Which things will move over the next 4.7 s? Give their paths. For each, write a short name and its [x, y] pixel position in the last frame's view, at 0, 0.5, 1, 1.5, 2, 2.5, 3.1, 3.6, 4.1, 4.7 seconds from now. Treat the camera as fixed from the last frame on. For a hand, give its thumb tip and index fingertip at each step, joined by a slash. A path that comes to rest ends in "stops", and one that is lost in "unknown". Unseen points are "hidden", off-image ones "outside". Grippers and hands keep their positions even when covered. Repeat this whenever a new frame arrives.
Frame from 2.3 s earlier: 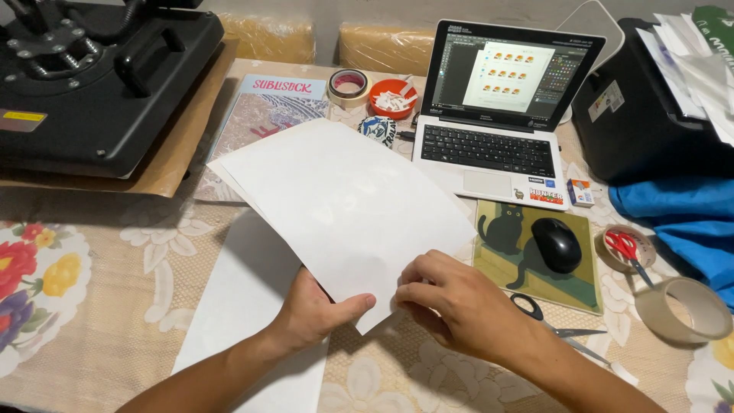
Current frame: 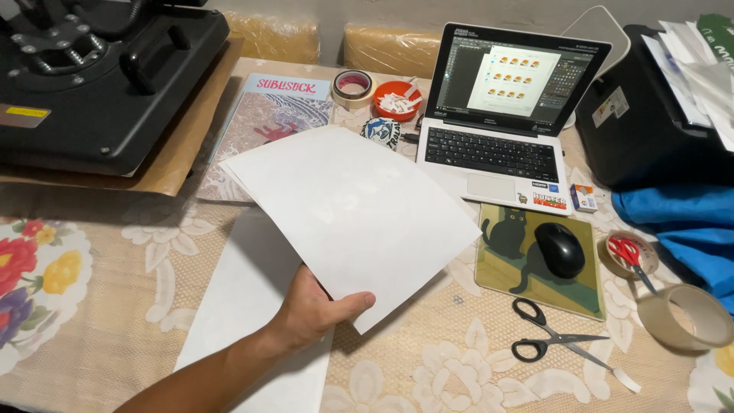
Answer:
blue NASA logo print with white back: [353, 216] [347, 214] [338, 211] [334, 216] [333, 213] [325, 202] [323, 207] [314, 200] [325, 192] [345, 210]
glossy off-white sheet: hidden hidden hidden hidden hidden [313, 211] [307, 215] [299, 209] [310, 201] [329, 218]
left hand: [372, 296]/[367, 260] [373, 293]/[367, 252] [371, 293]/[368, 262] [368, 287]/[366, 259] [367, 289]/[364, 266] [366, 290]/[365, 269] [364, 290]/[362, 267] [361, 286]/[354, 258] [365, 283]/[356, 253] [368, 292]/[361, 261]

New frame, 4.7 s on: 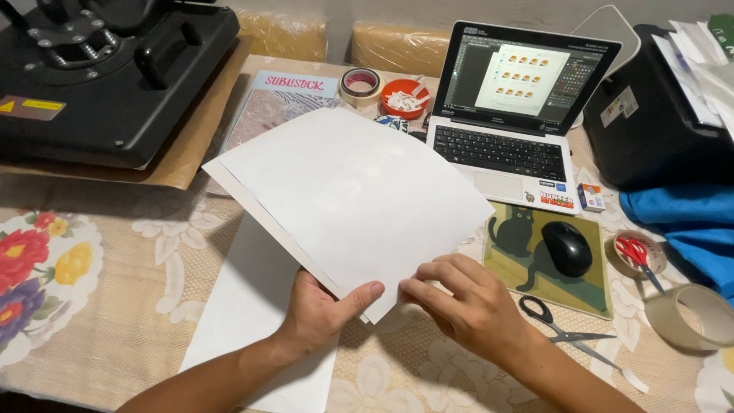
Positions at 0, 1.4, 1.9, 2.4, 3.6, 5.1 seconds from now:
blue NASA logo print with white back: [358, 204] [361, 217] [359, 216] [356, 216] [359, 219] [369, 202]
glossy off-white sheet: [342, 212] [346, 224] [343, 224] [340, 224] [341, 227] [346, 211]
left hand: [380, 286]/[372, 255] [386, 296]/[381, 262] [385, 295]/[380, 265] [385, 294]/[381, 269] [384, 292]/[380, 271] [386, 291]/[373, 286]
right hand: [408, 295]/[406, 285] [404, 299]/[410, 293] [403, 297]/[410, 292] [403, 297]/[409, 292] [403, 292]/[409, 294] [681, 303]/[700, 275]

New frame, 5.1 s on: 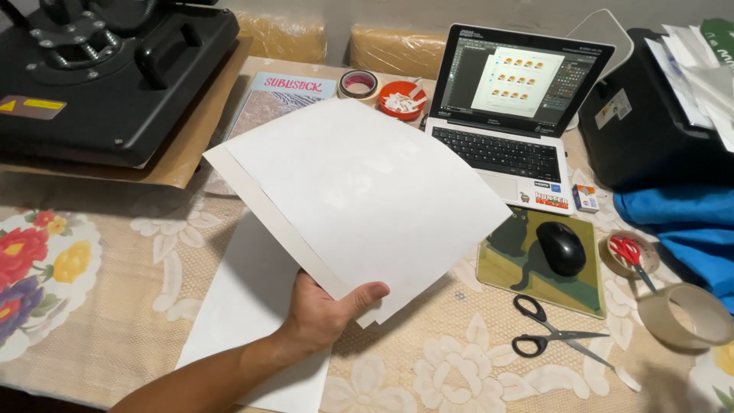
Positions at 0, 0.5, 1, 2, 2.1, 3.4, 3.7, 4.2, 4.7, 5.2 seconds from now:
blue NASA logo print with white back: [367, 201] [406, 236] [329, 278] [203, 333] [200, 328] [229, 293] [215, 278] [216, 263] [223, 256] [240, 209]
glossy off-white sheet: [344, 210] [342, 262] [296, 343] [159, 394] [155, 389] stops
Sublistick paper packet in clear sleeve: [278, 111] [278, 111] [278, 111] [248, 145] [249, 143] [251, 135] [252, 132] [251, 134] [255, 136] [247, 131]
left hand: [383, 288]/[371, 284] [329, 294]/[329, 333] [286, 350]/[289, 310] [133, 385]/[95, 382] [133, 378]/[96, 374] [137, 306]/[134, 299] [123, 305]/[118, 299] [133, 310]/[130, 304] [146, 304]/[139, 298] [193, 250]/[170, 242]
right hand: [674, 302]/[693, 275] [513, 260]/[510, 246] [358, 355]/[338, 332] [289, 224]/[280, 198] [290, 222]/[281, 193] [288, 195]/[265, 186] [290, 196]/[264, 188] [306, 199]/[288, 198] [318, 207]/[301, 201] [310, 214]/[289, 208]

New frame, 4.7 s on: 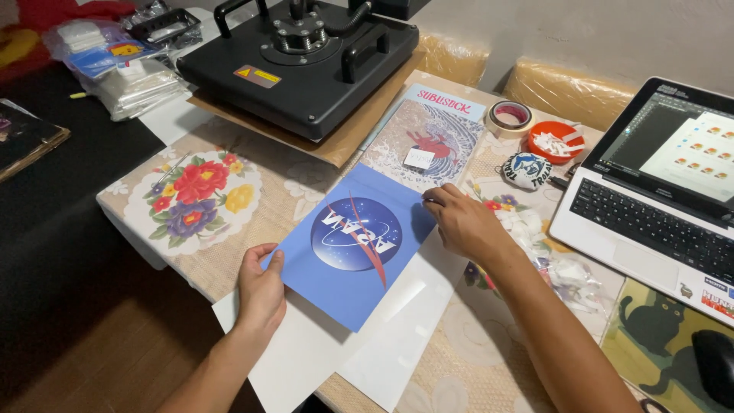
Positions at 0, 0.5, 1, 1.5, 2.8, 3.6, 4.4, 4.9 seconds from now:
blue NASA logo print with white back: [356, 236] [384, 201] [400, 183] [420, 154] [413, 148] stops
glossy off-white sheet: [312, 324] [312, 324] [312, 324] [312, 324] [307, 294] [323, 264] [322, 259] [351, 245]
left hand: [280, 253]/[276, 246] [330, 222]/[313, 209] [362, 224]/[322, 189] [372, 203]/[359, 181] [239, 336]/[239, 306] [258, 297]/[259, 272] [266, 296]/[254, 284] [312, 287]/[305, 254]
right hand: [444, 221]/[429, 211] [436, 225]/[418, 213] [399, 246]/[415, 212] [421, 203]/[423, 203] [409, 190]/[410, 187] [418, 207]/[414, 200] [438, 226]/[418, 206] [437, 224]/[416, 208]

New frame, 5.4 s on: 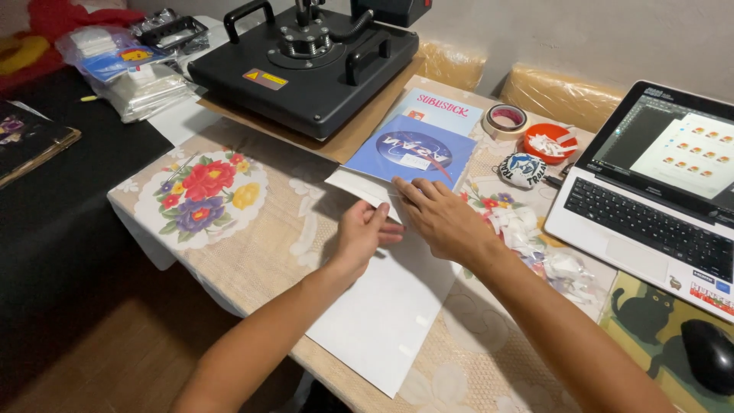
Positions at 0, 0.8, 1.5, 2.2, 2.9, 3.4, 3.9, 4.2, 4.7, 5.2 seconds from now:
blue NASA logo print with white back: [413, 153] [423, 155] stops
white paper sheet: [378, 298] [378, 298] [394, 292] [388, 291] [508, 344] [527, 332] [505, 318] [501, 317] [528, 318] [534, 318]
left hand: [384, 210]/[383, 209] [394, 217]/[396, 209] [372, 270]/[346, 236] [345, 248]/[346, 225] [488, 283]/[485, 254] [562, 302]/[550, 272] [567, 310]/[551, 276] [569, 308]/[542, 277] [605, 298]/[577, 259] [611, 300]/[589, 256]
right hand: [431, 228]/[406, 201] [442, 204]/[416, 185] [443, 321]/[442, 294] [465, 301]/[478, 276] [551, 385]/[557, 365] outside/[547, 399] [548, 404]/[559, 403] [561, 402]/[560, 408] [611, 397]/[605, 404] [629, 396]/[623, 404]

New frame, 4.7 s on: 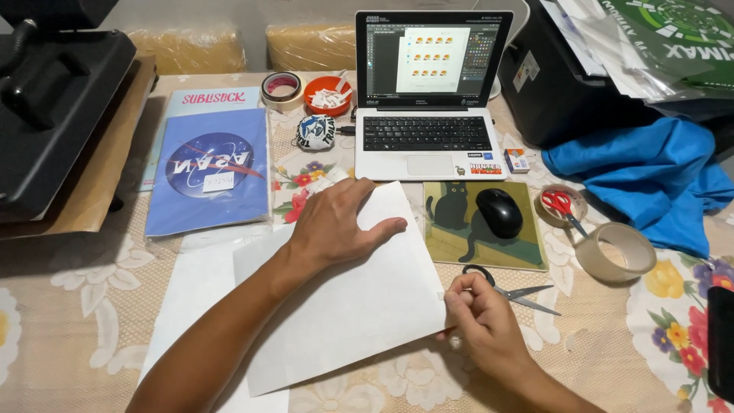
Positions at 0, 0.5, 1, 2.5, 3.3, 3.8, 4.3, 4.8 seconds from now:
white paper sheet: [342, 287] [349, 282] [350, 294] [340, 336] stops
small piece of clear tape: hidden hidden hidden [405, 223] [417, 219] stops
left hand: [402, 224]/[373, 199] [400, 226]/[376, 194] [405, 246]/[383, 204] [394, 234]/[392, 232] [408, 221]/[410, 217] [418, 223]/[420, 220] [419, 222]/[420, 218] [414, 215]/[417, 211]
right hand: [448, 296]/[447, 303] [459, 285]/[458, 293] [434, 310]/[417, 303] [425, 224]/[409, 228] [439, 220]/[430, 227] [444, 223]/[458, 239] [428, 223]/[431, 218] [433, 224]/[432, 210]

